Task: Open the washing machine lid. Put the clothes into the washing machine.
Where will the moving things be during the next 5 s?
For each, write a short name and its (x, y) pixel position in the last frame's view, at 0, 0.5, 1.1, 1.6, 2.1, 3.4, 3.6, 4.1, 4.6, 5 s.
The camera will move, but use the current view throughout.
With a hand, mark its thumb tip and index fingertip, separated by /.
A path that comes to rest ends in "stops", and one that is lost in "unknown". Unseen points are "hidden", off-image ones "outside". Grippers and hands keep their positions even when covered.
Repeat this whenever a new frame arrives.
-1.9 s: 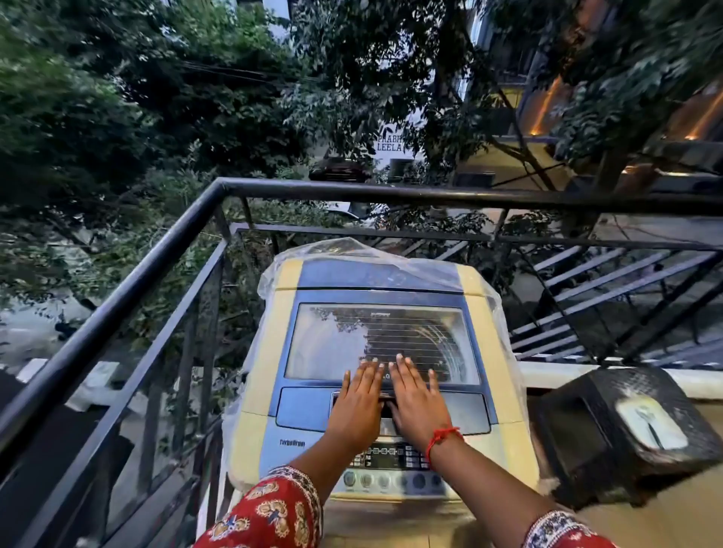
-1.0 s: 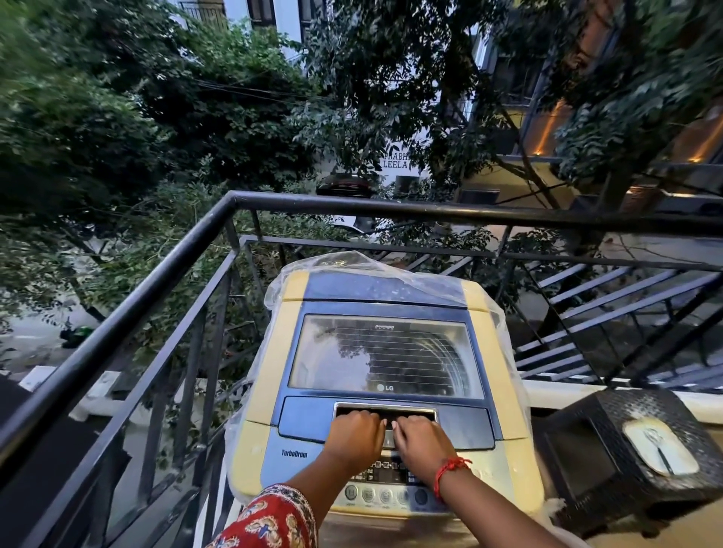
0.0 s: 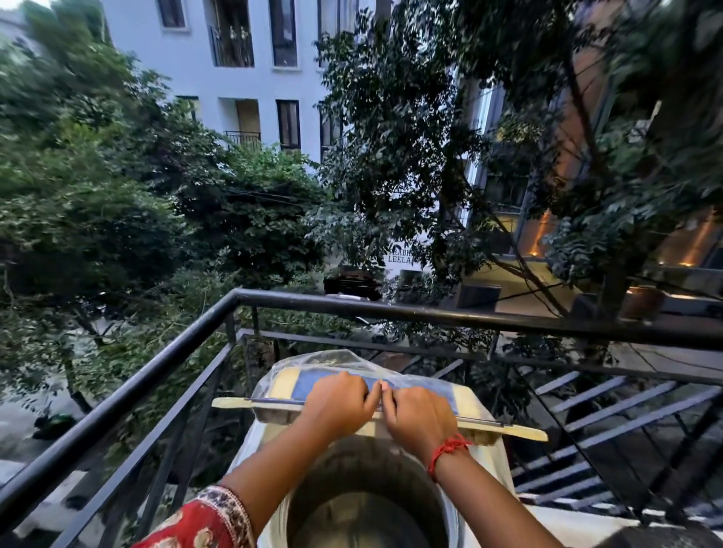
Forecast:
washing machine lid: (378, 416) (379, 374) (382, 350) (381, 348) (383, 350) (362, 354) stops
left hand: (382, 378)/(352, 406) (382, 312)/(358, 338) (372, 271)/(359, 292) (372, 269)/(361, 286) (372, 271)/(365, 289) (670, 506)/(684, 467) outside outside outside outside
right hand: (384, 383)/(394, 403) (387, 317)/(398, 342) (390, 279)/(401, 301) (390, 275)/(400, 296) (379, 283)/(379, 283) (658, 530)/(700, 477) outside outside outside outside

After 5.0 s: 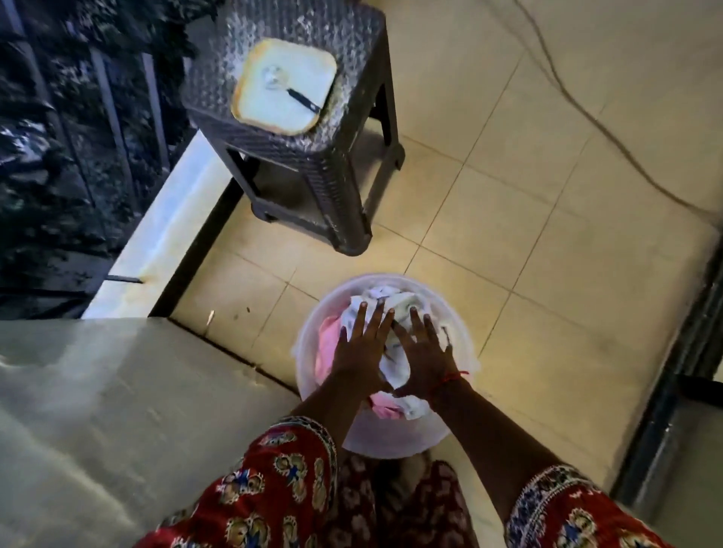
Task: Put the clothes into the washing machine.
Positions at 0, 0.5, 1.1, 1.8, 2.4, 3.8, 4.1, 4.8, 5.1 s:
white cloth: (391, 339) (394, 331) (401, 358) hidden hidden outside outside stops
left hand: (401, 378)/(386, 309) (395, 355)/(389, 311) (405, 382)/(389, 339) unknown
right hand: (383, 388)/(398, 313) (387, 356)/(389, 322) (396, 400)/(394, 376) unknown

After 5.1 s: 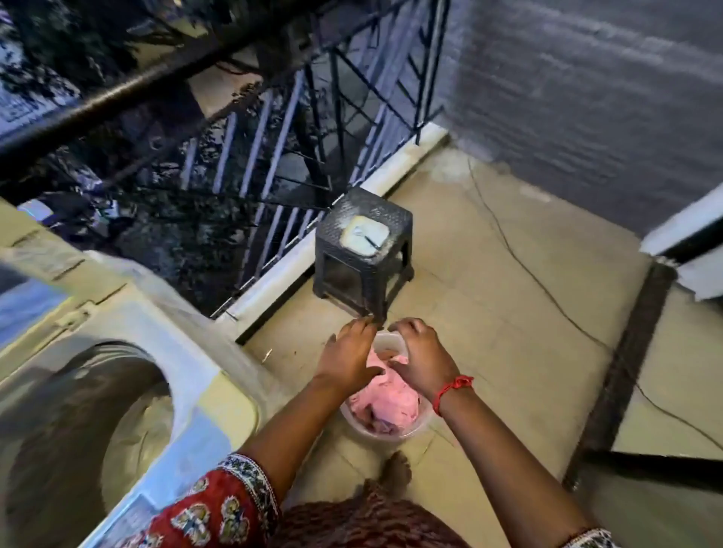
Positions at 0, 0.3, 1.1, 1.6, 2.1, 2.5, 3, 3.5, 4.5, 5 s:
pink cloth: (386, 398) (386, 398) (386, 398) (383, 386) (386, 386) (397, 360) (360, 274) (111, 326) (120, 434) (177, 439)
left hand: (384, 371)/(378, 324) (396, 373)/(390, 325) (384, 385)/(384, 346) (382, 403)/(379, 369) (384, 380)/(383, 380) (400, 354)/(397, 353) (360, 295)/(354, 272) (4, 409)/outside outside (3, 475)/outside
right hand: (387, 365)/(388, 329) (416, 374)/(421, 333) (383, 374)/(398, 343) (371, 391)/(387, 368) (378, 384)/(380, 376) (394, 354)/(390, 347) (372, 287)/(358, 277) outside outside outside

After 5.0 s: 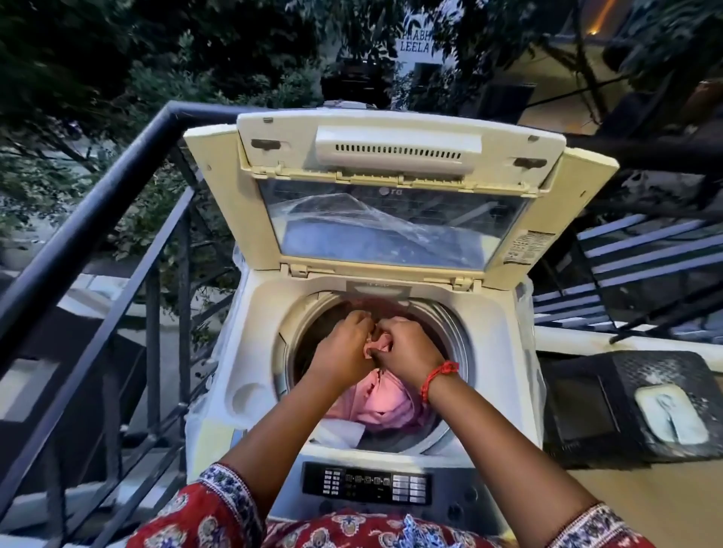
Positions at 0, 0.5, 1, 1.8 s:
pink cloth: (375, 384) (358, 372) (358, 372) hidden
left hand: (378, 358)/(373, 324) (446, 409)/(460, 381) outside outside
right hand: (375, 349)/(375, 340) (454, 405)/(458, 393) outside outside

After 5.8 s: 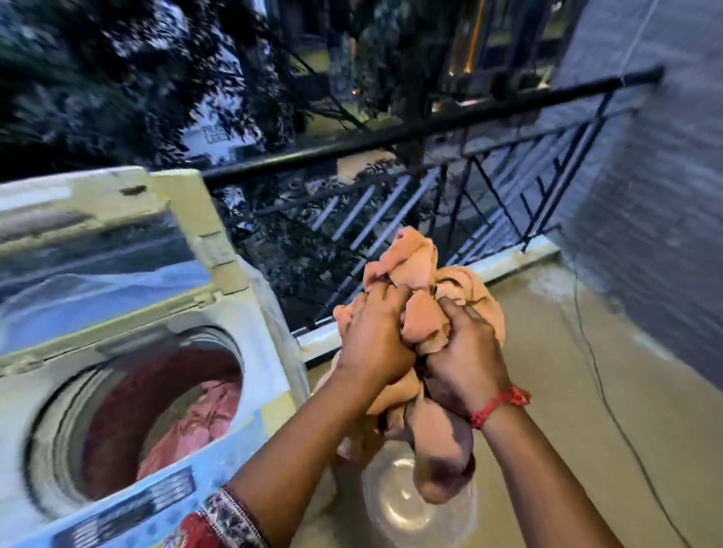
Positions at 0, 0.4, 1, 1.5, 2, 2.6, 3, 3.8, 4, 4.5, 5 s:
peach-brown cloth: (420, 345) (158, 285) outside (67, 368) (136, 415) (112, 411) stops
left hand: (418, 340)/(424, 296) (150, 256)/(132, 204) outside (49, 349)/(35, 306) (115, 399)/(111, 386) (125, 360)/(132, 364) (122, 339)/(141, 341) (127, 364)/(144, 370) (135, 371)/(146, 378) (243, 322)/(243, 327) (380, 308)/(372, 319)
right hand: (419, 337)/(423, 299) (169, 251)/(159, 200) outside (56, 337)/(59, 312) (119, 383)/(131, 377) (160, 347)/(153, 346) (156, 331)/(140, 330) (165, 342)/(155, 353) (166, 340)/(160, 354) (261, 318)/(257, 320) (409, 332)/(405, 332)

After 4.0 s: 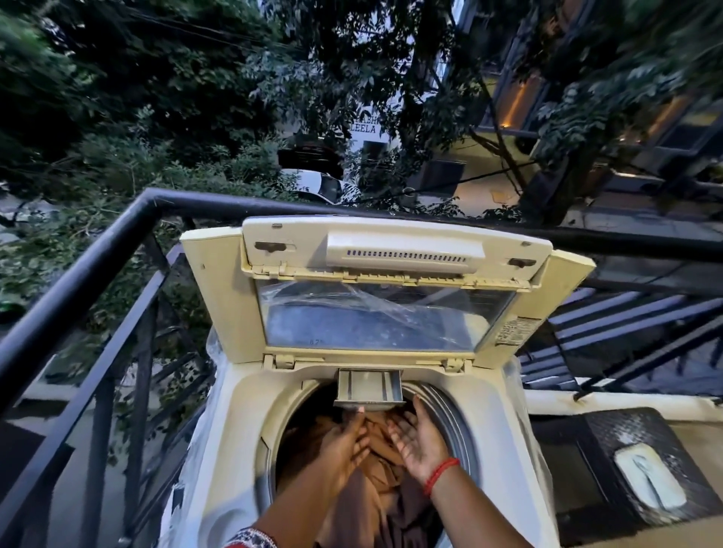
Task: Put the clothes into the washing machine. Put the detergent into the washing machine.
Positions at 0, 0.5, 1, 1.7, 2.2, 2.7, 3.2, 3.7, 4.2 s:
square cream plate: (650, 477) (650, 477) (650, 477) (657, 476) (649, 476) (658, 462) (652, 433) (513, 429) (412, 467)
metal spoon: (650, 480) (650, 480) (650, 480) (650, 480) (650, 481) (663, 468) (660, 439) (521, 433) (416, 463)
left hand: (368, 414)/(367, 422) (545, 448)/(533, 447) (675, 485)/(652, 489) (628, 458)/(624, 463) (624, 452)/(613, 450) (626, 447)/(620, 448) (618, 418)/(611, 421) (467, 434)/(479, 430) (369, 484)/(382, 481)
right hand: (412, 398)/(396, 407) (563, 450)/(545, 443) (720, 545)/(706, 537) (650, 511)/(655, 514) (643, 504)/(653, 511) (672, 499)/(680, 507) (687, 484)/(690, 487) (544, 484)/(554, 491) (435, 487)/(431, 468)

